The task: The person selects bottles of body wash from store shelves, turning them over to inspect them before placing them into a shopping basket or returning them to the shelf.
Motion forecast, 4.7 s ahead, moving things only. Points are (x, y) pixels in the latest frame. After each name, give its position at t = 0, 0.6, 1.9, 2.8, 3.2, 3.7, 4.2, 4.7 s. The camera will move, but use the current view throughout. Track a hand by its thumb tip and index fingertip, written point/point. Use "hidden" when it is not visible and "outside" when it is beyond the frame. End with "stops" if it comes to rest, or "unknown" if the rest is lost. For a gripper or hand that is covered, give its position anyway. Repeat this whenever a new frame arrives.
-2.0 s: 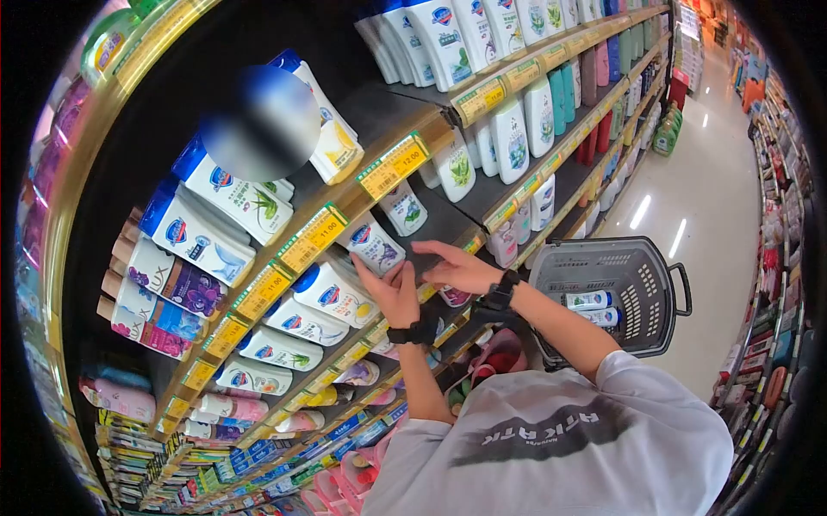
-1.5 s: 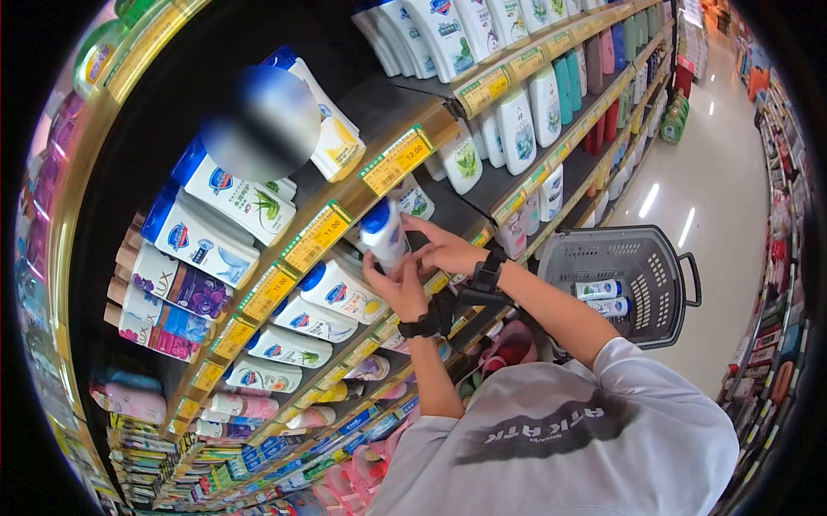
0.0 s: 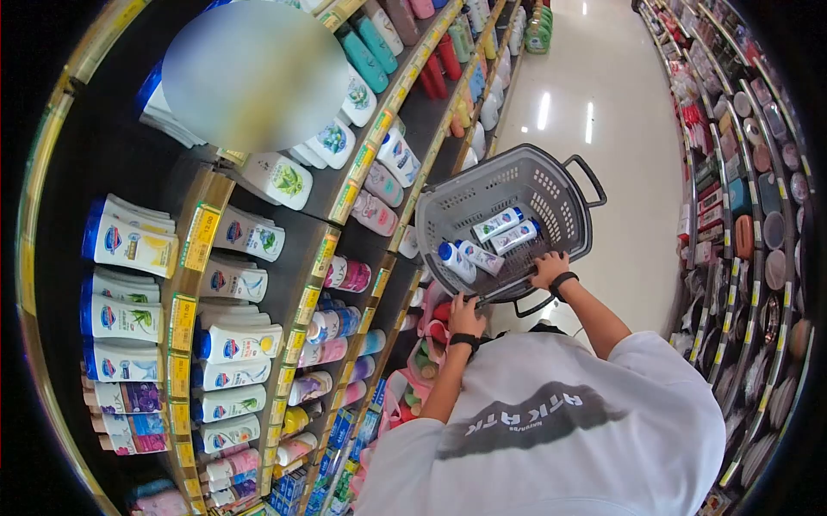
gray wheeled shopping basket: (504, 226) (518, 234) (538, 215) stops
white blue-capped mint body wash bottle: (248, 236) (248, 236) (253, 241) (469, 262) (502, 263) (505, 238) hidden hidden
left hand: (481, 316)/(476, 297) (462, 303)/(462, 279) (251, 234)/(234, 238) (475, 285)/(471, 254) (508, 294)/(508, 260) (464, 286)/(463, 267) (265, 286)/(232, 289) (239, 282)/(220, 291)
right hand: (530, 278)/(535, 260) (510, 299)/(524, 284) (299, 247)/(287, 218) (462, 294)/(466, 266) (502, 277)/(508, 267) (511, 246)/(511, 240) (350, 253)/(341, 244) (243, 286)/(229, 263)

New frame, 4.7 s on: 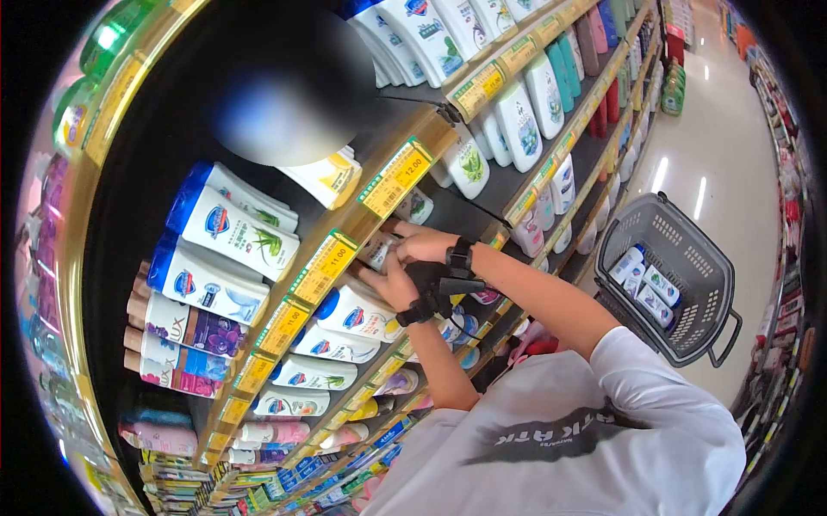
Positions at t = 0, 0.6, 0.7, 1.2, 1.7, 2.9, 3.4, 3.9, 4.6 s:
white blue-capped lavender body wash bottle: (379, 252) (450, 263) (493, 264) (665, 318) (666, 328) (683, 303) stops
white blue-capped mint body wash bottle: (413, 206) (413, 206) (413, 206) (413, 206) (413, 206) (413, 206) (413, 206) (413, 206) (428, 193)
left hand: (391, 249)/(357, 252) (488, 268)/(444, 259) (547, 279)/(507, 263) (678, 346)/(679, 309) (669, 372)/(673, 347) outside outside (467, 280)/(427, 239) (416, 179)/(388, 177)
right hand: (392, 256)/(377, 226) (488, 300)/(470, 240) (548, 319)/(533, 247) (685, 324)/(680, 312) (691, 331)/(681, 331) (552, 410)/(553, 399) (560, 392)/(561, 384) (498, 288)/(481, 286) (475, 226)/(458, 218)

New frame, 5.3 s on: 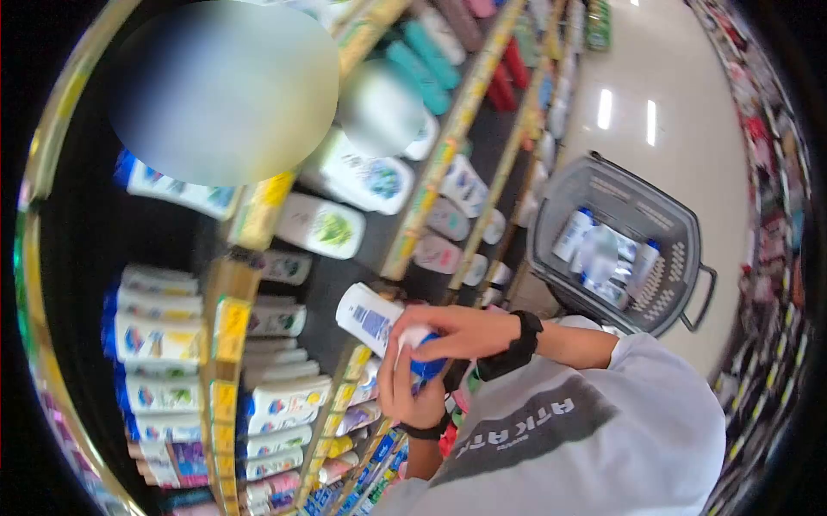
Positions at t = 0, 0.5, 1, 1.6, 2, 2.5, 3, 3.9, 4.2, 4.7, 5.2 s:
white blue-capped mint body wash bottle: (385, 328) (572, 277) (589, 276) hidden hidden hidden hidden hidden hidden hidden hidden
white blue-capped mint body wash bottle: (283, 267) (283, 267) (283, 267) (289, 276) (296, 270) (296, 287) (342, 320) (605, 296) (598, 278) hidden hidden
left hand: (429, 356)/(403, 341) (567, 303)/(571, 277) (537, 313)/(540, 301) (285, 271)/(263, 274) (281, 259)/(266, 265) (312, 287)/(296, 285) (367, 333)/(342, 311) (597, 319)/(604, 289) (572, 321)/(577, 300) (376, 323)/(351, 308) (268, 307)/(246, 318)
right hand: (415, 352)/(395, 337) (574, 279)/(572, 273) (591, 270)/(591, 268) (340, 326)/(326, 314) (340, 315)/(326, 295) (337, 297)/(328, 274) (359, 330)/(353, 299) (608, 294)/(610, 283) (606, 282)/(609, 277) (455, 282)/(441, 273) (332, 347)/(320, 333)

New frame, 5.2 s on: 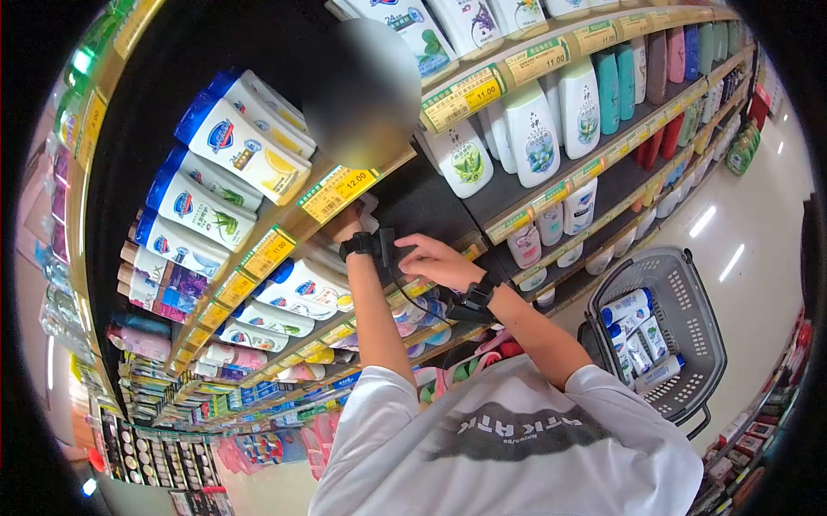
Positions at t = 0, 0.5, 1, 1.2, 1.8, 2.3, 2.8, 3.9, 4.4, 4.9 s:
white blue-capped lavender body wash bottle: (346, 217) (362, 226) (417, 270) (479, 287) (634, 364) (632, 348) hidden hidden hidden hidden
white blue-capped lavender body wash bottle: hidden hidden (362, 203) (362, 203) (362, 203) (362, 203) (358, 207) (414, 254) (427, 252) (408, 202)
left hand: (351, 195)/(321, 192) (385, 220)/(344, 217) (455, 293)/(426, 278) (511, 328)/(494, 301) (617, 391)/(631, 372) (578, 339)/(584, 326) (355, 191)/(339, 187) (434, 256)/(402, 235) (436, 274)/(420, 237) (408, 252)/(397, 224)
right hand: (404, 265)/(397, 247) (429, 251)/(420, 232) (453, 289)/(446, 271) (519, 327)/(512, 287) (645, 366)/(639, 363) (640, 347)/(637, 343) (485, 278)/(475, 265) (447, 277)/(439, 240) (431, 305)/(435, 258) (406, 220)/(417, 191)

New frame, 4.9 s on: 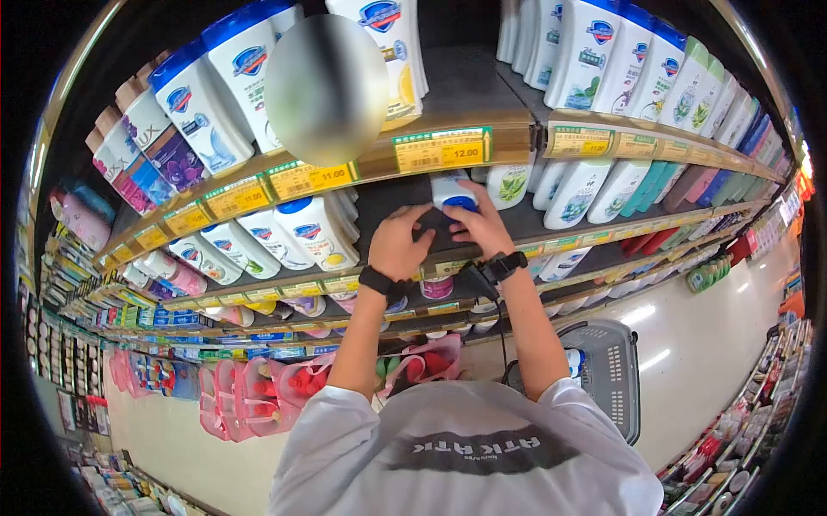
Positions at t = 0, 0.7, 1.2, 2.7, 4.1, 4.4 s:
white blue-capped lavender body wash bottle: (454, 192) (431, 224) (397, 218) (448, 229) (573, 428) (565, 412)
left hand: (433, 239)/(433, 207) (414, 305)/(413, 277) (390, 301)/(391, 285) (392, 302)/(390, 292) (396, 299)/(391, 289) (453, 243)/(445, 207)
right hand: (445, 209)/(460, 185) (446, 262)/(458, 212) (403, 248)/(418, 214) (451, 268)/(476, 230) (589, 414)/(581, 417) (570, 404)/(565, 410)

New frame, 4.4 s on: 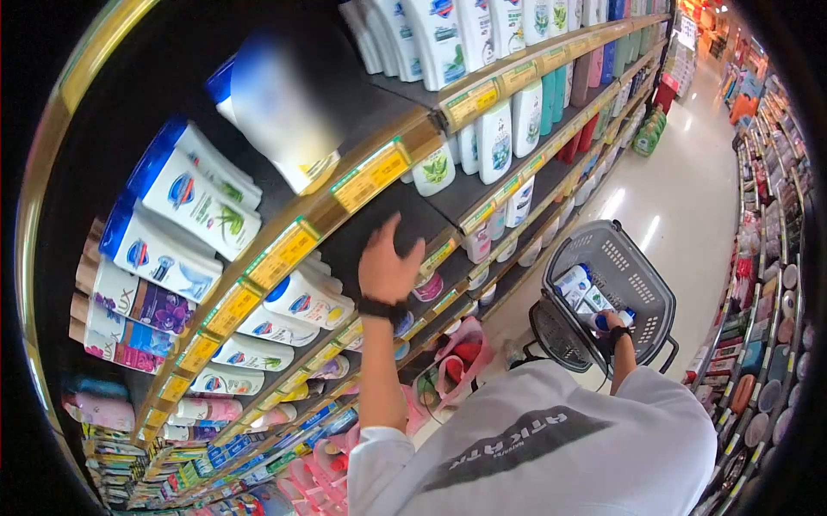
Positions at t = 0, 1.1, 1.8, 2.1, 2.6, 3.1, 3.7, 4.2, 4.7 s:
white green-capped aloe body wash bottle: hidden (470, 192) (438, 161) (449, 162) (457, 161) (460, 161) (458, 163) (456, 170) (445, 182)
left hand: (419, 243)/(396, 219) (451, 200)/(446, 178) (434, 173)/(419, 168) (445, 170)/(433, 171) (392, 177)/(374, 165) (418, 170)/(396, 154) (441, 174)/(421, 157) (436, 191)/(409, 168) (387, 375)/(368, 358)
right hand: (599, 311)/(599, 318) (509, 244)/(501, 210) (450, 190)/(466, 150) (461, 205)/(475, 162) (453, 199)/(475, 157) (457, 202)/(478, 161) (452, 205)/(479, 160) (447, 207)/(475, 162) (410, 300)/(406, 275)

